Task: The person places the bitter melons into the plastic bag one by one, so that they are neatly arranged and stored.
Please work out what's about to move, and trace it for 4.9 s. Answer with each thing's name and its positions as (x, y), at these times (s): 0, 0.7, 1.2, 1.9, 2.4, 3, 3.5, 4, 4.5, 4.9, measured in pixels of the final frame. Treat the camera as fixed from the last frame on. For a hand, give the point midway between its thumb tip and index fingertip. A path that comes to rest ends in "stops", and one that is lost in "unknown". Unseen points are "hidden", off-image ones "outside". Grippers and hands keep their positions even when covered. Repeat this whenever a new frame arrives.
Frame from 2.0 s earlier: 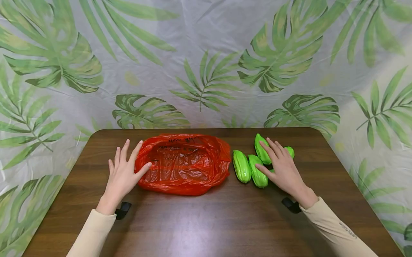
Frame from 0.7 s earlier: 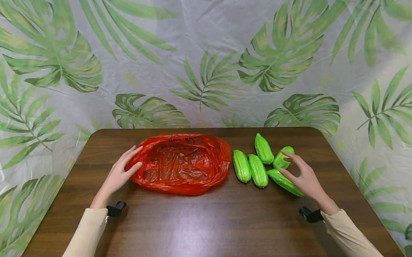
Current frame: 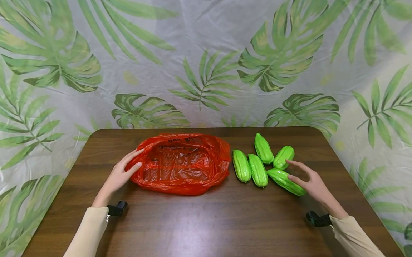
green bitter melon: (286, 182) (285, 183) (284, 183) (275, 172) (263, 165) (249, 160) (235, 159) (219, 161) (206, 162) (199, 161)
right hand: (288, 167) (286, 176) (287, 174) (280, 163) (269, 158) (254, 153) (240, 151) (223, 153) (209, 154) (202, 154)

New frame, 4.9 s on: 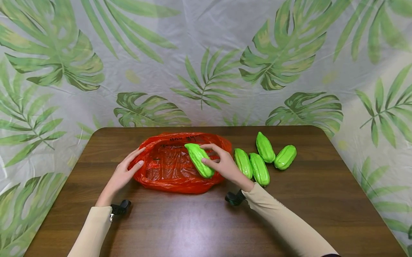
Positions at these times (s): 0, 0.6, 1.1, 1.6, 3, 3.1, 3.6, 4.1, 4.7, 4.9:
green bitter melon: (200, 160) (191, 159) (182, 160) (177, 160) (155, 162) stops
right hand: (204, 153) (194, 152) (187, 152) (182, 152) (163, 155) (163, 157) (167, 156) (175, 153) (194, 147) (201, 145)

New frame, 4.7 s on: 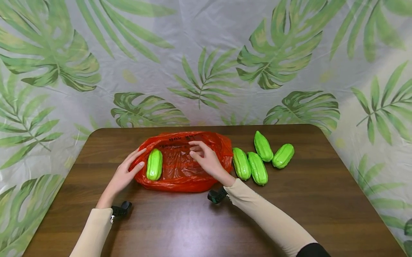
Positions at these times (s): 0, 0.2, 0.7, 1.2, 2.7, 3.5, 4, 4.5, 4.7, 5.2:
green bitter melon: (257, 168) (257, 168) (257, 168) (257, 168) (257, 168) (258, 169) (259, 170) (258, 165) (257, 162) (251, 158)
right hand: (192, 147) (199, 144) (216, 141) (229, 141) (261, 154) (261, 161) (262, 162) (263, 158) (262, 155) (257, 151)

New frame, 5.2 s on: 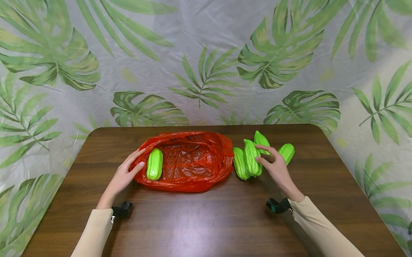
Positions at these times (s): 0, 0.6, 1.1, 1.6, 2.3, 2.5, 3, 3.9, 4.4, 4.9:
green bitter melon: (252, 158) (241, 152) (226, 150) (213, 151) (198, 154) (194, 156) (185, 158) (171, 162) (170, 165) (169, 165)
right hand: (257, 151) (246, 146) (232, 144) (218, 144) (202, 147) (198, 148) (189, 151) (176, 155) stops

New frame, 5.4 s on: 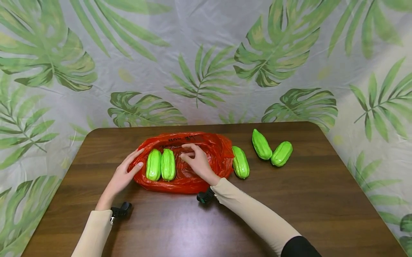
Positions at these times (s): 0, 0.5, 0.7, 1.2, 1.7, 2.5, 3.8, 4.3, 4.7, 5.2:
right hand: (185, 150) (193, 147) (198, 146) (209, 143) (220, 139) (238, 142) (240, 155) (244, 154) (246, 152) (247, 147)

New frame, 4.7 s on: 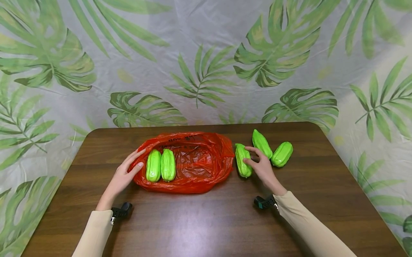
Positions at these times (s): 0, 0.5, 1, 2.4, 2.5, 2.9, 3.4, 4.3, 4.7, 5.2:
green bitter melon: (243, 161) (244, 156) (241, 151) (218, 147) (215, 148) (205, 153) (197, 157) (187, 161) (184, 162) (182, 163)
right hand: (246, 153) (248, 148) (246, 144) (225, 138) (222, 139) (211, 144) (203, 148) (192, 153) (189, 154) (187, 156)

